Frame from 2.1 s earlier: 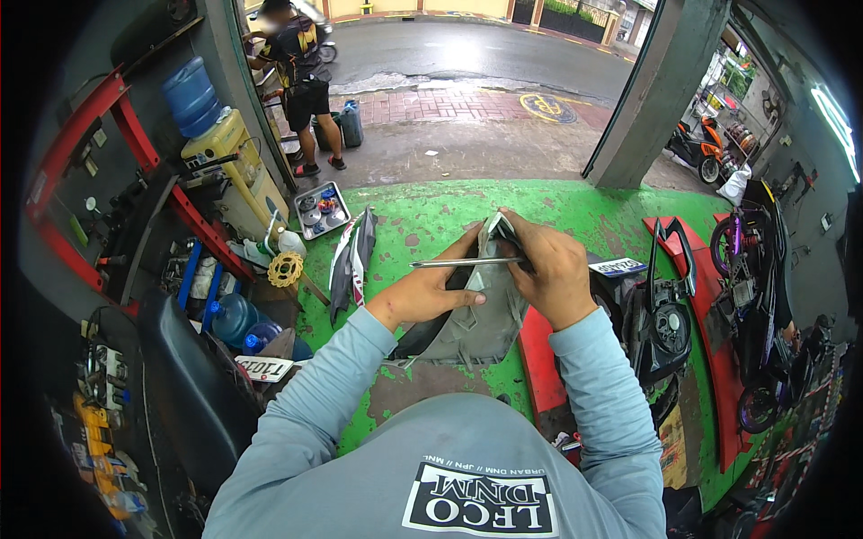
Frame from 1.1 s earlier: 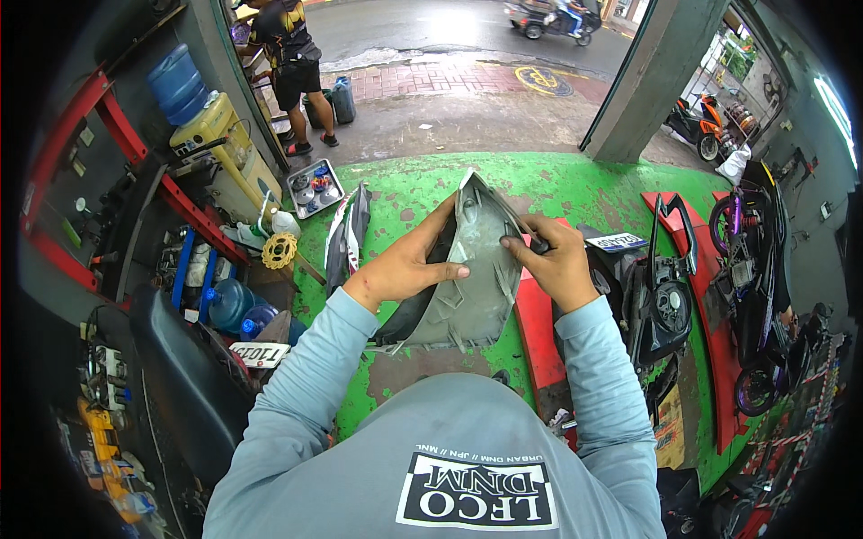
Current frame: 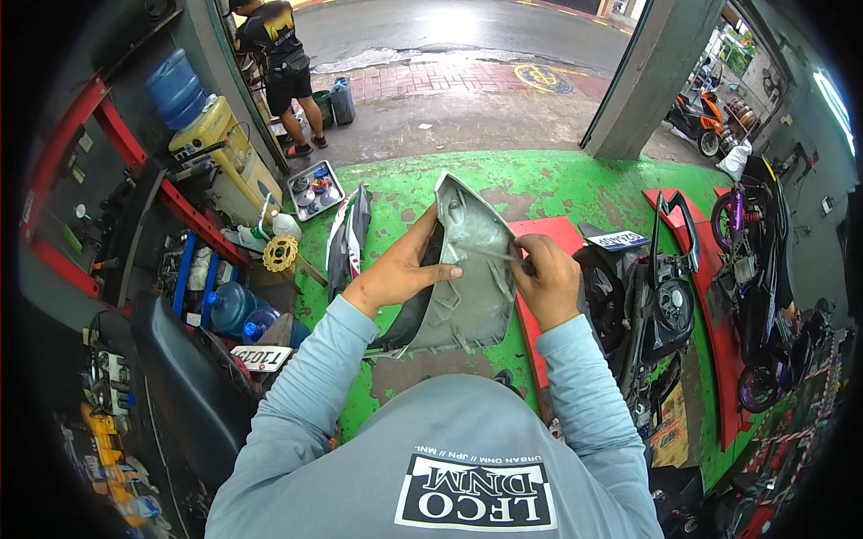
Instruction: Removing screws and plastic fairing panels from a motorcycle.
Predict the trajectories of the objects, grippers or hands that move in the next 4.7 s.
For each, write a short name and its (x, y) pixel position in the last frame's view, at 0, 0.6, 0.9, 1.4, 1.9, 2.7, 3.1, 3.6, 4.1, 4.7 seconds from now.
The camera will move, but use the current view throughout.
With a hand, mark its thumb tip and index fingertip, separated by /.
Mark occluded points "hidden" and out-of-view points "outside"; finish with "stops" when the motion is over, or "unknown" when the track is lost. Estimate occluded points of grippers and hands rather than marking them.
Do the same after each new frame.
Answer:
white-grey plastic fairing panel: (475, 276) (426, 249) (420, 247) (428, 245) (435, 250) (433, 238) (433, 233) (436, 231) (439, 233) (442, 228)
black curved plastic trim: (418, 299) (381, 291) (380, 293) (390, 291) (396, 296) (385, 289) (389, 287) (390, 292) (395, 295) (414, 235)
black-handled screwdriver: (510, 259) (539, 262) (539, 264) (478, 289) (461, 275) (465, 292) (472, 279) (483, 305) (480, 301) (494, 304)
left hand: (463, 275)/(453, 214) (407, 254)/(393, 207) (399, 249)/(380, 196) (407, 245)/(390, 191) (423, 256)/(409, 207) (421, 259)/(396, 186) (421, 254)/(392, 184) (426, 259)/(408, 190) (429, 258)/(408, 188) (436, 262)/(424, 192)
right hand: (515, 260)/(523, 243) (531, 284)/(540, 269) (533, 318)/(536, 287) (487, 325)/(499, 306) (474, 309)/(484, 292) (488, 311)/(471, 324) (486, 310)/(500, 286) (503, 314)/(484, 332) (502, 319)/(483, 316) (517, 328)/(502, 307)

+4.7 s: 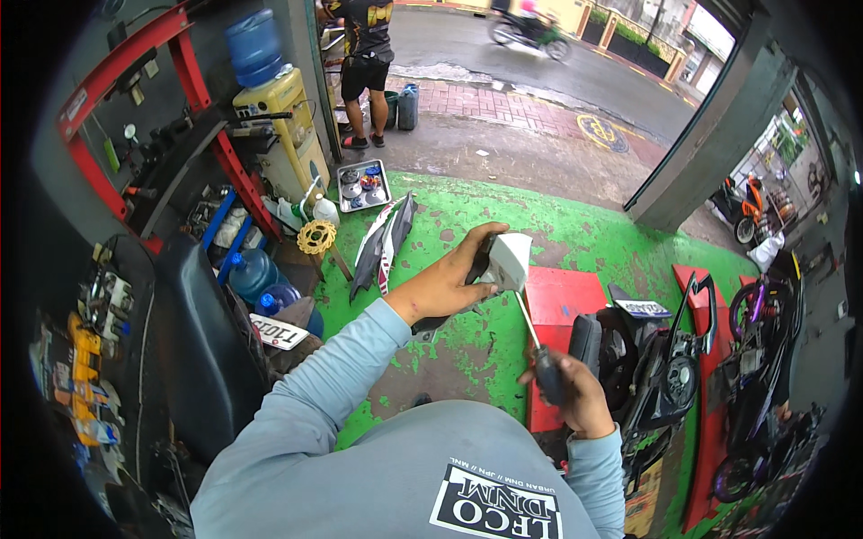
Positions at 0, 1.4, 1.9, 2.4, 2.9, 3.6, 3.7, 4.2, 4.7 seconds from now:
white-grey plastic fairing panel: (508, 261) (529, 274) (560, 275) (540, 250) (557, 242) (585, 263) (592, 273) (579, 276) (590, 228)
black curved plastic trim: (480, 261) (496, 265) (529, 265) (519, 308) (543, 305) (567, 317) (571, 312) (559, 316) (573, 276)
black-handled screwdriver: (535, 342) (547, 335) (568, 330) (589, 274) (595, 264) (629, 298) (655, 324) (677, 407) (659, 393)
left hand: (493, 291)/(500, 224) (498, 295)/(512, 235) (520, 293)/(546, 239) (531, 272)/(513, 221) (550, 271)/(533, 219) (577, 277)/(569, 268) (583, 273)/(574, 265) (571, 279)/(558, 263) (563, 198)/(545, 171)
right hand: (552, 369)/(540, 347) (540, 360)/(558, 332) (562, 351)/(570, 329) (606, 287)/(610, 284) (603, 272)/(603, 268) (629, 300)/(625, 296) (650, 322)/(648, 320) (676, 401)/(678, 403) (670, 367)/(658, 373)

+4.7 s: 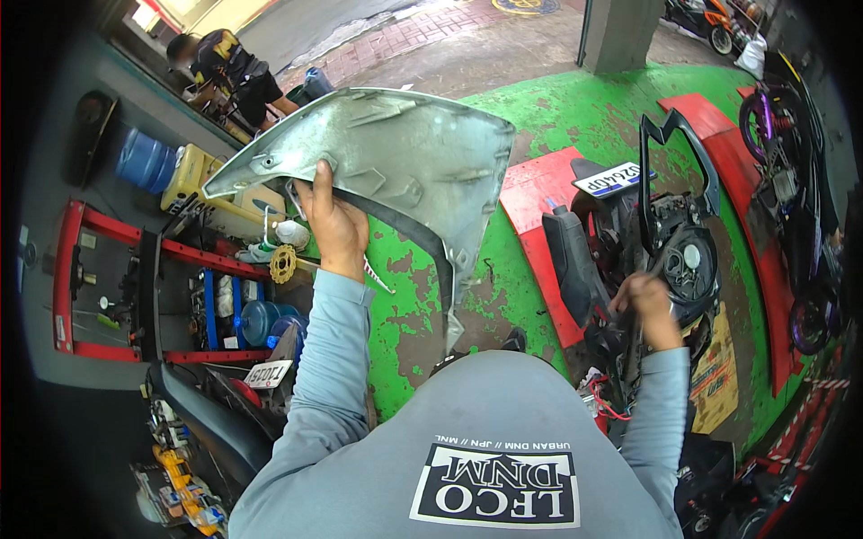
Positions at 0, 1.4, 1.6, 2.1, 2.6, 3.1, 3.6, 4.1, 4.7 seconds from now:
white-grey plastic fairing panel: (405, 159) (414, 94) (391, 78) (375, 80) (351, 97) (338, 96) (333, 114) (342, 105) (344, 130)
black curved plastic trim: (411, 229) (375, 162) (350, 158) (349, 178) (359, 202) (364, 213) (374, 239) (373, 211) (381, 226)
black-handled screwdriver: (636, 317) (518, 215) (547, 230) (524, 287) (513, 294) (521, 315) (529, 331) (519, 295) (522, 276)
left hand: (322, 165)/(306, 143) (387, 204)/(409, 162) (401, 211)/(388, 164) (447, 246)/(361, 162) (447, 274)/(369, 179) (443, 282)/(379, 194) (438, 292)/(405, 212) (438, 280)/(402, 205) (448, 269)/(410, 218)
right hand: (641, 277)/(632, 285) (482, 232)/(485, 216) (523, 271)/(538, 240) (551, 330)/(536, 281) (548, 338)/(529, 289) (550, 343)/(530, 298) (551, 327)/(516, 325) (540, 320)/(529, 286) (542, 298)/(540, 277)

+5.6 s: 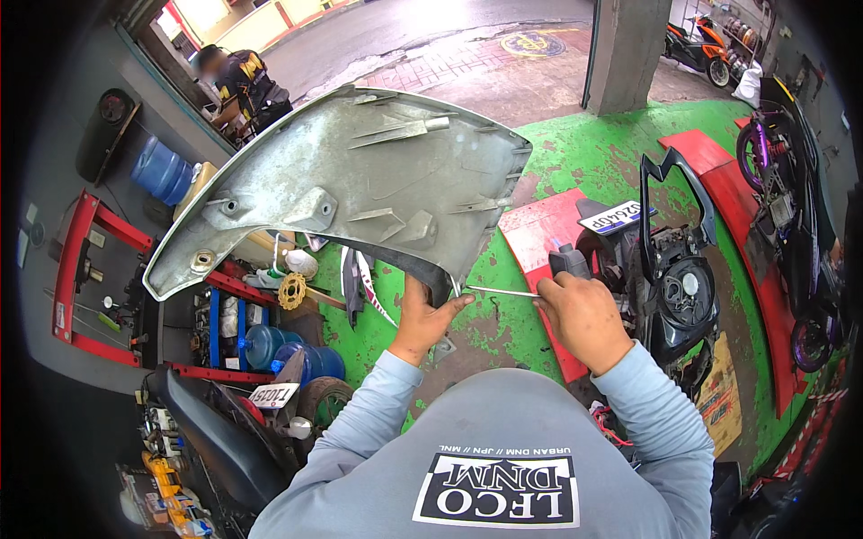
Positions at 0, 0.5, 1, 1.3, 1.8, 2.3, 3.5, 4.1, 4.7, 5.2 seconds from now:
white-grey plastic fairing panel: (382, 175) (382, 178) (386, 183) (384, 184) (409, 178) (419, 172) (421, 153) (347, 133) (389, 145) (414, 145)
black curved plastic trim: (411, 264) (416, 264) (420, 268) (417, 268) (422, 265) (420, 252) (409, 230) (353, 213) (379, 230) (390, 219)
black-handled screwdriver: (534, 295) (532, 294) (525, 298) (520, 299) (586, 314) (659, 352) (598, 302) (602, 279) (536, 279) (550, 276)
left hand: (471, 300)/(435, 255) (476, 299)/(438, 252) (480, 302)/(441, 259) (479, 303)/(440, 261) (475, 299)/(441, 252) (468, 292)/(429, 243) (480, 290)/(428, 223) (431, 263)/(359, 198) (446, 307)/(382, 241) (438, 317)/(381, 245)
right hand: (544, 306)/(550, 301) (540, 307)/(549, 305) (528, 305)/(538, 300) (518, 303)/(520, 289) (493, 300)/(497, 286) (673, 297)/(672, 295) (567, 241)/(583, 229) (599, 304)/(595, 269) (579, 315)/(571, 274) (588, 312)/(584, 267)

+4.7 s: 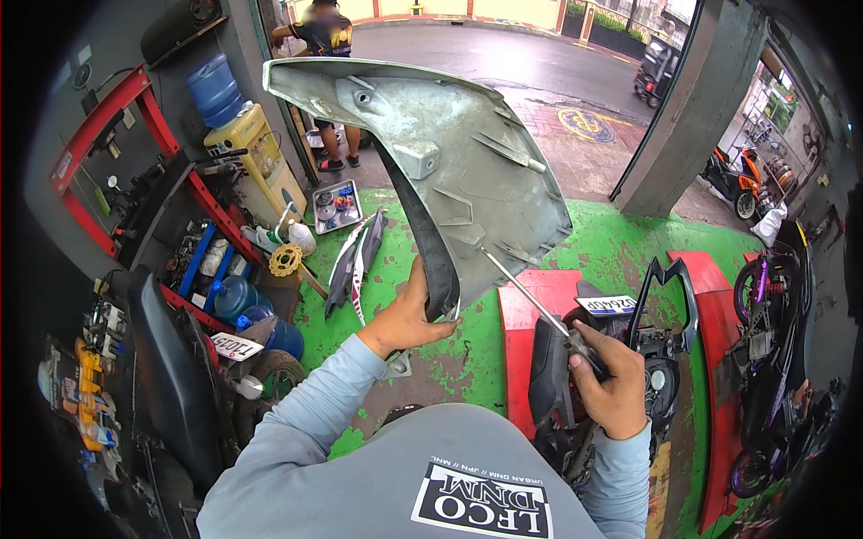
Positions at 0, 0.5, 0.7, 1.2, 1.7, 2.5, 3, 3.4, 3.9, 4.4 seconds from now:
white-grey plastic fairing panel: (465, 168) (485, 178) (494, 194) (522, 215) (543, 217) (519, 232) (525, 240) (532, 241) (530, 252) (537, 262)
black curved plastic trim: (426, 236) (438, 231) (446, 240) (486, 236) (498, 246) (481, 238) (490, 244) (494, 249) (486, 269) (493, 278)
left hand: (457, 324)/(423, 246) (446, 331)/(419, 250) (443, 338)/(426, 259) (443, 345)/(446, 266) (453, 343)/(461, 269) (454, 352)/(450, 276) (457, 352)/(459, 280) (462, 356)/(462, 285) (466, 366)/(465, 294) (473, 366)/(476, 296)
right hand: (577, 360)/(582, 325) (585, 359)/(594, 322) (568, 361)/(568, 341) (567, 352)/(582, 330) (563, 354)/(577, 324) (547, 346)/(554, 332) (550, 340)/(563, 337) (550, 339)/(564, 339) (535, 329)/(547, 323) (534, 318)/(543, 311)

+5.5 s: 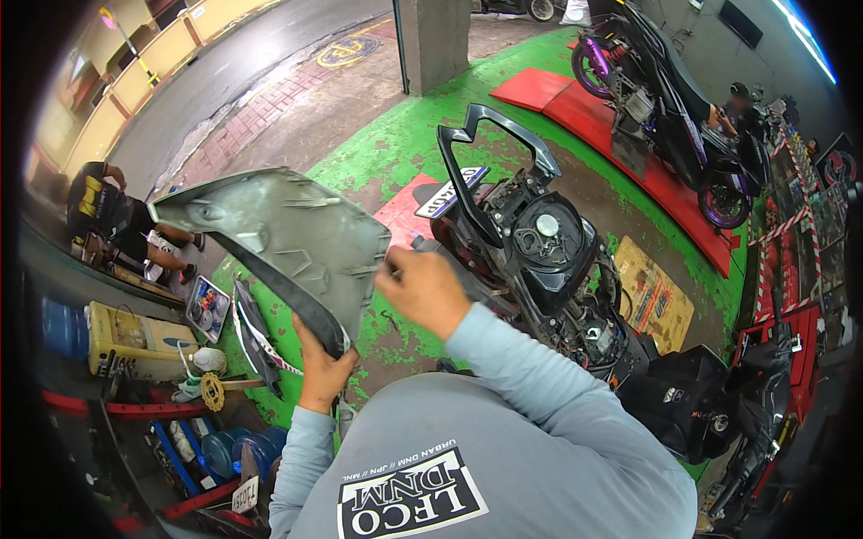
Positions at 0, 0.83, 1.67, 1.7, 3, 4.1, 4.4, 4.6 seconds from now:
white-grey plastic fairing panel: (303, 240) (262, 257) (169, 163) (168, 165) (133, 204) (126, 215) (120, 225) (110, 225)
black curved plastic trim: (299, 299) (261, 309) (147, 236) (147, 239) (143, 234) (129, 256) (118, 267) (110, 266)
black-handled screwdriver: (394, 271) (428, 265) hidden hidden hidden hidden hidden hidden
left hand: (350, 352)/(292, 312) (313, 363)/(260, 328) (169, 277)/(157, 250) (167, 275)/(156, 249) (182, 257)/(187, 263) (165, 260)/(175, 255) (149, 265)/(163, 259) (137, 262)/(151, 254)
right hand: (388, 273)/(400, 269) (431, 286)/(442, 261) (195, 258)/(201, 225) (191, 256)/(198, 223) (169, 235)/(173, 206) (141, 230)/(157, 191) (163, 207)/(155, 204) (168, 194)/(160, 202)

